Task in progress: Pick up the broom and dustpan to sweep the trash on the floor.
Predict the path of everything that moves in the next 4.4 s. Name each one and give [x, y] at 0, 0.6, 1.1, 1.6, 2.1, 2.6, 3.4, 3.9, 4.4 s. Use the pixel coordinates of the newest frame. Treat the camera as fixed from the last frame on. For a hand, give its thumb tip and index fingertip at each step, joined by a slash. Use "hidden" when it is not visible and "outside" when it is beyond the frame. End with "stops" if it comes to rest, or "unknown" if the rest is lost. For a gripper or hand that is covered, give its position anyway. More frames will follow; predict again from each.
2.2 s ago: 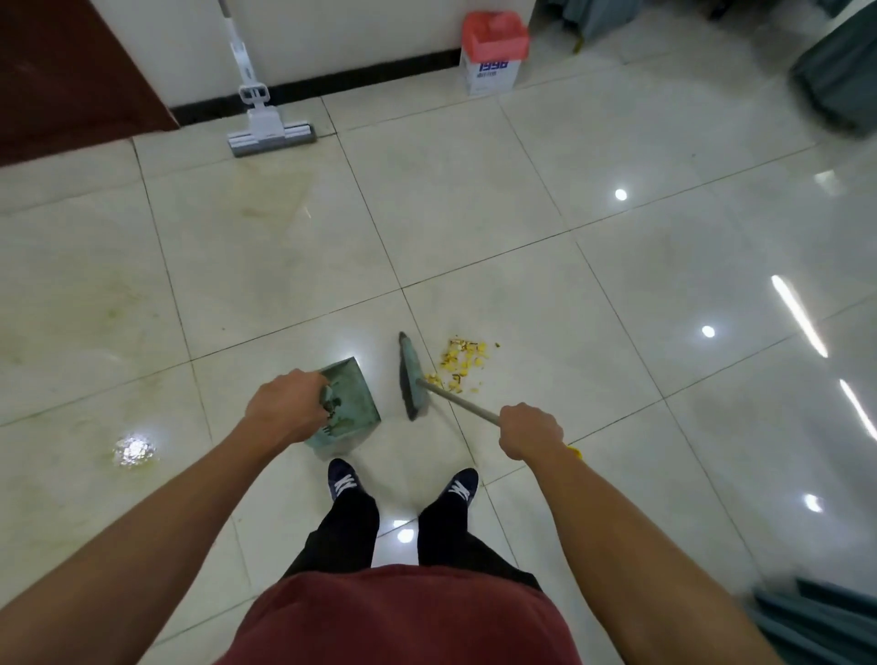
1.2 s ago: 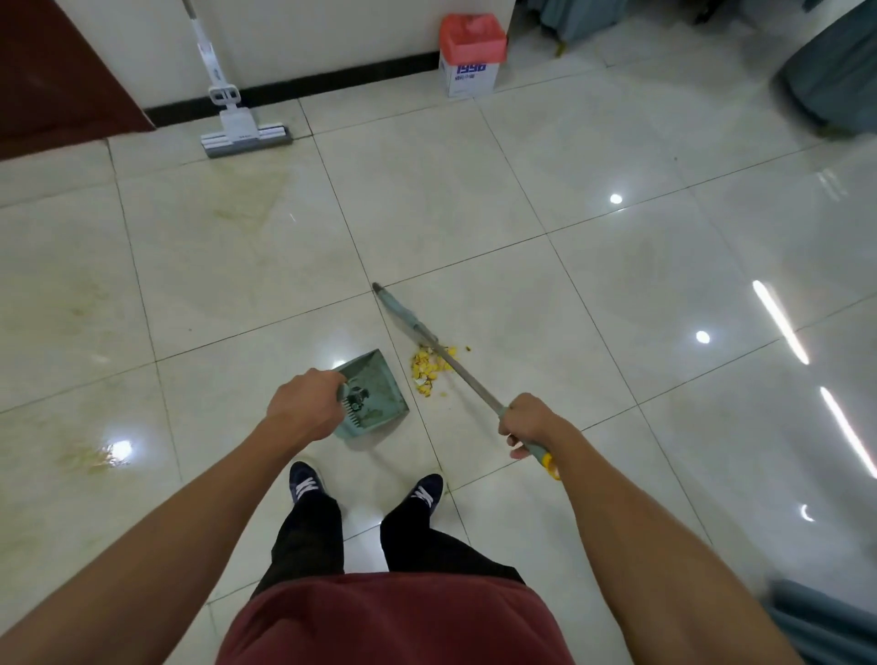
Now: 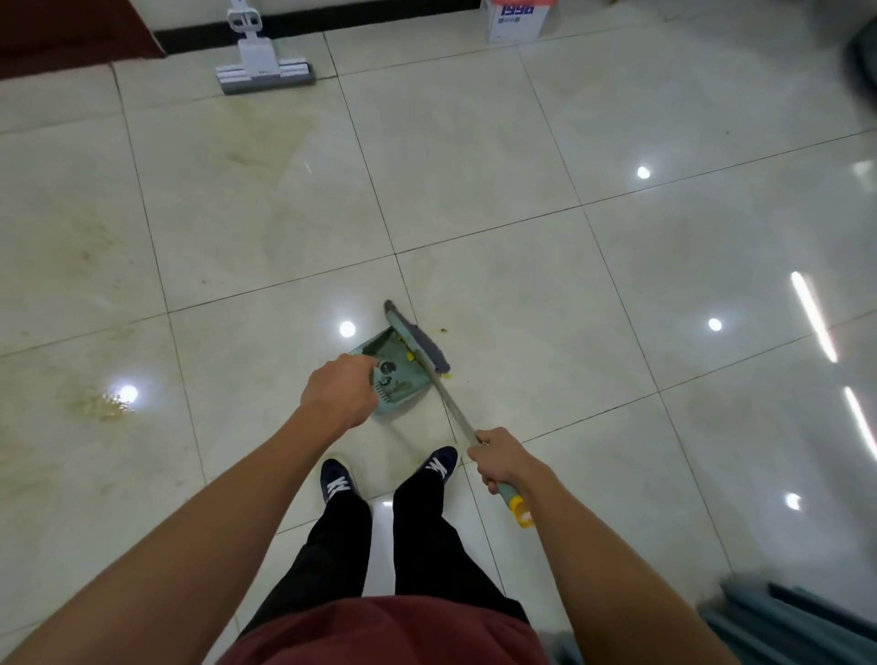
green broom with yellow-tipped handle: [445, 395] [426, 408] [396, 347] [423, 374] [453, 392] [454, 390] [448, 409] [385, 438] [382, 403]
green long-handled dustpan: [393, 372] [336, 398] [321, 389] [336, 379] [356, 380] [359, 376] [329, 401] [328, 403] [287, 419]
pile of yellow scraps: [410, 358] [331, 388] [322, 379] [331, 371] [350, 367] [353, 367] [331, 387] [329, 389] [287, 400]
left hand: [362, 385]/[378, 378] [294, 400]/[305, 395] [274, 403]/[271, 410] [303, 385]/[303, 377] [331, 386]/[327, 381] [331, 388]/[330, 386] [298, 400]/[291, 395] [302, 404]/[298, 403] [255, 404]/[255, 402]
right hand: [481, 457]/[474, 451] [463, 484]/[465, 462] [418, 404]/[419, 397] [434, 435]/[432, 438] [471, 465]/[463, 464] [476, 449]/[475, 458] [476, 482]/[465, 487] [405, 492]/[403, 485] [416, 475]/[413, 471]

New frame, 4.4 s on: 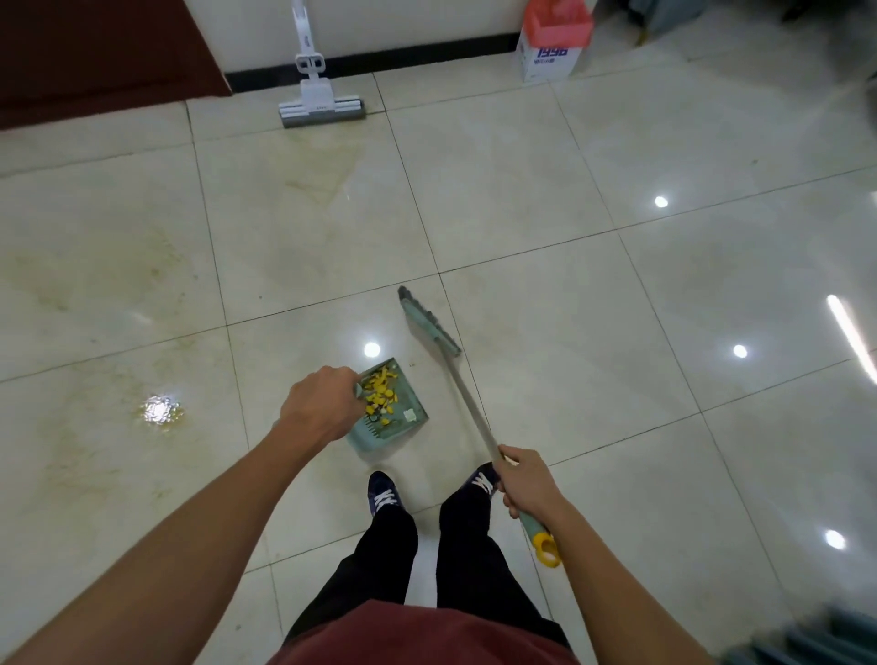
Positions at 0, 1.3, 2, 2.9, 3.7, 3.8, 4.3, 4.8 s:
green broom with yellow-tipped handle: [466, 398] [410, 360] [403, 417] [518, 419] [486, 434] [472, 443] [414, 456] [411, 457]
green long-handled dustpan: [386, 409] [319, 425] [290, 444] [401, 452] [370, 441] [367, 440] [340, 460] [306, 476]
pile of yellow scraps: [380, 394] [314, 412] [281, 433] [398, 440] [369, 431] [366, 430] [341, 449] [300, 467]
left hand: [360, 393]/[357, 393] [275, 436]/[274, 435] [260, 448]/[254, 447] [365, 457]/[362, 446] [327, 444]/[321, 448] [326, 448]/[323, 450] [307, 464]/[305, 454] [264, 493]/[263, 488]
right hand: [503, 465]/[496, 463] [463, 429]/[460, 429] [434, 474]/[426, 458] [552, 503]/[544, 501] [523, 505]/[520, 489] [509, 507]/[503, 493] [472, 534]/[461, 516] [458, 515]/[449, 512]

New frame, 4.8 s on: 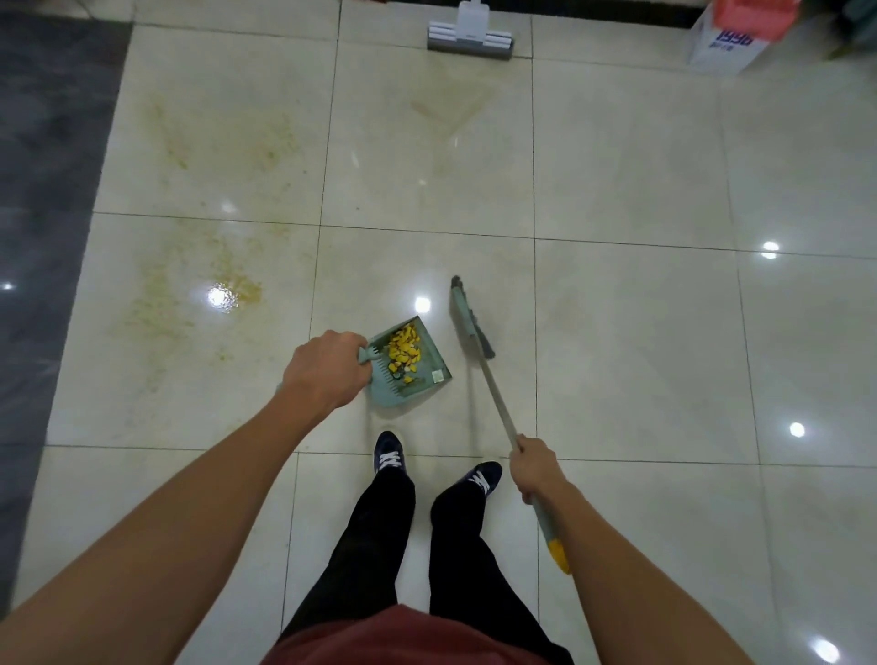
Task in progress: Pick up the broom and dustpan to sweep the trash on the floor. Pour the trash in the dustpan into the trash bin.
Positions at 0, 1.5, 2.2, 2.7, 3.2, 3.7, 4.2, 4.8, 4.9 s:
green broom with yellow-tipped handle: [493, 389] [770, 272] outside outside outside outside outside outside outside
green long-handled dustpan: [406, 363] [705, 179] [854, 23] outside outside outside outside outside outside
pile of yellow scraps: [403, 352] [698, 168] [844, 20] outside outside outside outside outside outside
small trash bin with red liner: [741, 33] [741, 33] [741, 33] [741, 33] [741, 33] [741, 33] [741, 33] outside outside
left hand: [366, 363]/[364, 359] [658, 166]/[647, 179] [806, 17]/[801, 27] outside outside outside outside outside outside
right hand: [526, 457]/[514, 453] [765, 333]/[766, 330] outside outside outside outside outside outside outside

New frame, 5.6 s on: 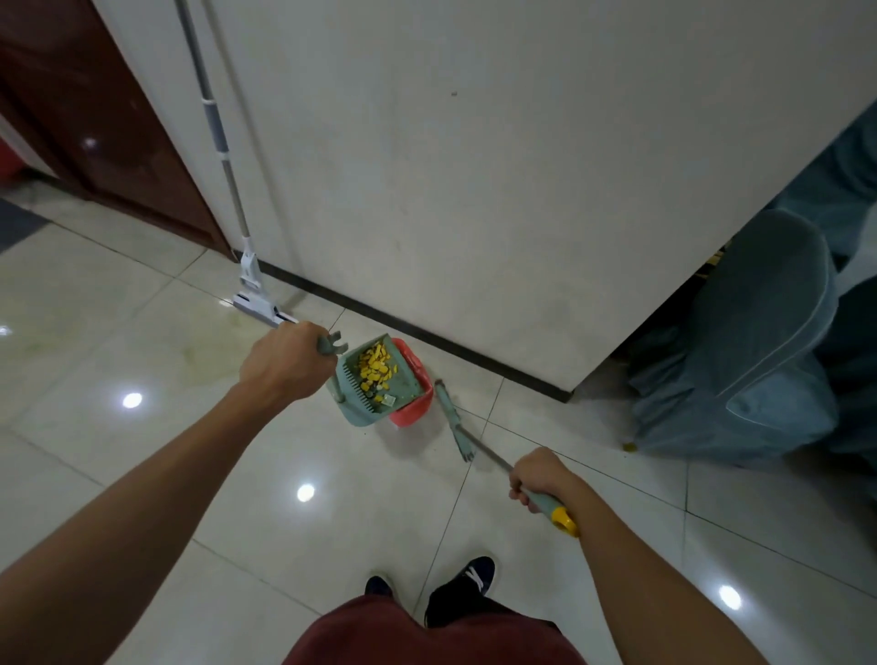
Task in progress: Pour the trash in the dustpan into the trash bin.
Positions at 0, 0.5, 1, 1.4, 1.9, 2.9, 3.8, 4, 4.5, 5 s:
green broom with yellow-tipped handle: [489, 452] [479, 403] [479, 379] [483, 380] [481, 380] [496, 390] [488, 386] [493, 391] [504, 403] [516, 412]
green long-handled dustpan: [373, 380] [350, 363] [401, 351] [418, 357] [413, 366] [425, 366] [419, 365] [428, 374] [437, 375] [449, 387]
pile of yellow scraps: [375, 370] [349, 355] [409, 342] [433, 374] [426, 388] [392, 398] stops
small trash bin with red liner: [412, 391] [395, 394] stops
left hand: [332, 351]/[328, 357] [319, 360]/[318, 368] [400, 404]/[402, 399] [425, 434]/[425, 427] [427, 430]/[430, 421] [451, 452]/[442, 450] [464, 450]/[457, 444] [456, 433]/[457, 421] [460, 464]/[455, 459] [462, 427]/[454, 414]
right hand: [523, 488]/[520, 492] [506, 439]/[500, 438] [508, 407]/[505, 413] [510, 406]/[503, 410] [505, 400]/[498, 403] [524, 416]/[516, 417] [519, 413]/[511, 416] [524, 417]/[514, 419] [533, 428]/[524, 428] [547, 441]/[538, 440]

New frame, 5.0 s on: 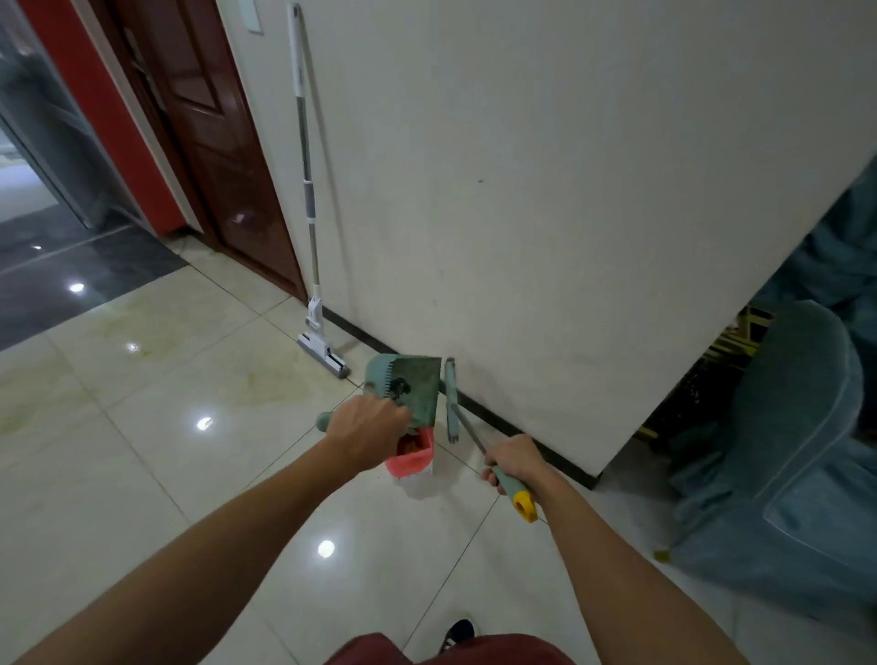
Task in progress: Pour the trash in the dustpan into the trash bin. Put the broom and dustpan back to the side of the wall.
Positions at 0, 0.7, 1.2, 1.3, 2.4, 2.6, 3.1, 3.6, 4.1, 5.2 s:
green broom with yellow-tipped handle: [471, 433] [305, 536] [269, 613] [265, 623] outside outside outside outside outside [298, 431]
green long-handled dustpan: [401, 388] [186, 576] [199, 651] [204, 651] [201, 650] [203, 648] [202, 652] [209, 649] [206, 654] [322, 440]
left hand: [405, 424]/[404, 413] [179, 603]/[191, 598] outside outside outside outside outside outside outside [289, 440]/[288, 452]
right hand: [495, 465]/[490, 466] [360, 578]/[351, 572] outside/[334, 627] outside/[329, 656] outside outside outside outside outside [409, 443]/[412, 441]

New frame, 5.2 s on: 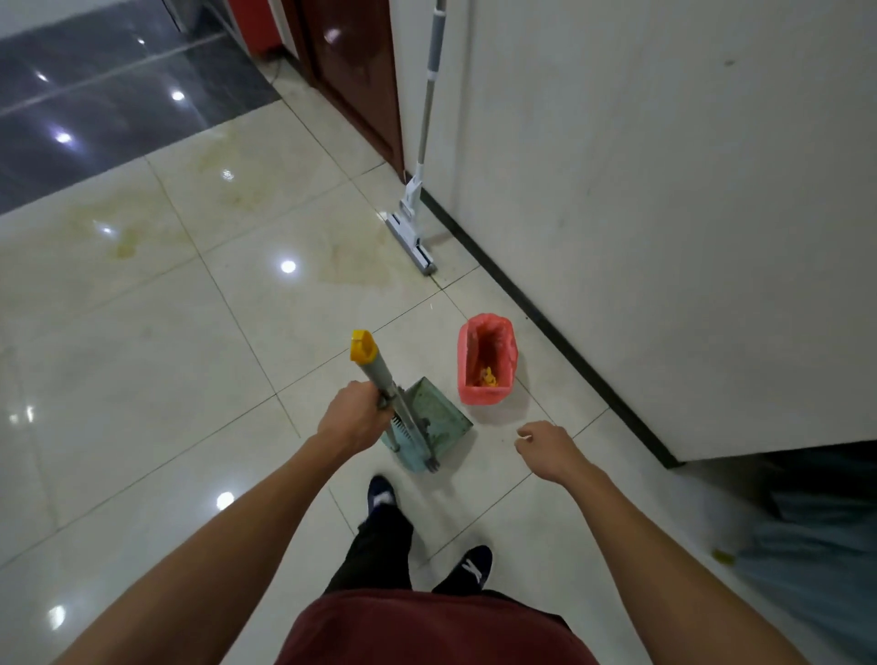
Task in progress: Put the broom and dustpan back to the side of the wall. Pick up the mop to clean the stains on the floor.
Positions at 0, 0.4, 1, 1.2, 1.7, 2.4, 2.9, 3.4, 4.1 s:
green broom with yellow-tipped handle: [400, 409] [414, 347] [454, 306] [452, 291] [438, 254] [472, 221] [485, 209] stops
green long-handled dustpan: [426, 425] [432, 393] [475, 374] [468, 362] [448, 313] [486, 299] [478, 296] stops
left hand: [386, 406]/[383, 416] [399, 318]/[395, 326] [453, 273]/[454, 277] [454, 255]/[455, 259] [436, 207]/[433, 214] [474, 170]/[469, 174] [476, 160]/[480, 161] [449, 101]/[449, 98] [415, 14]/[416, 8]
right hand: [521, 443]/[520, 433] [505, 357]/[505, 357] [533, 324]/[529, 332] [540, 308]/[531, 317] [526, 268]/[519, 278] [517, 219]/[507, 226] [535, 196]/[528, 199] [548, 107]/[550, 113] outside

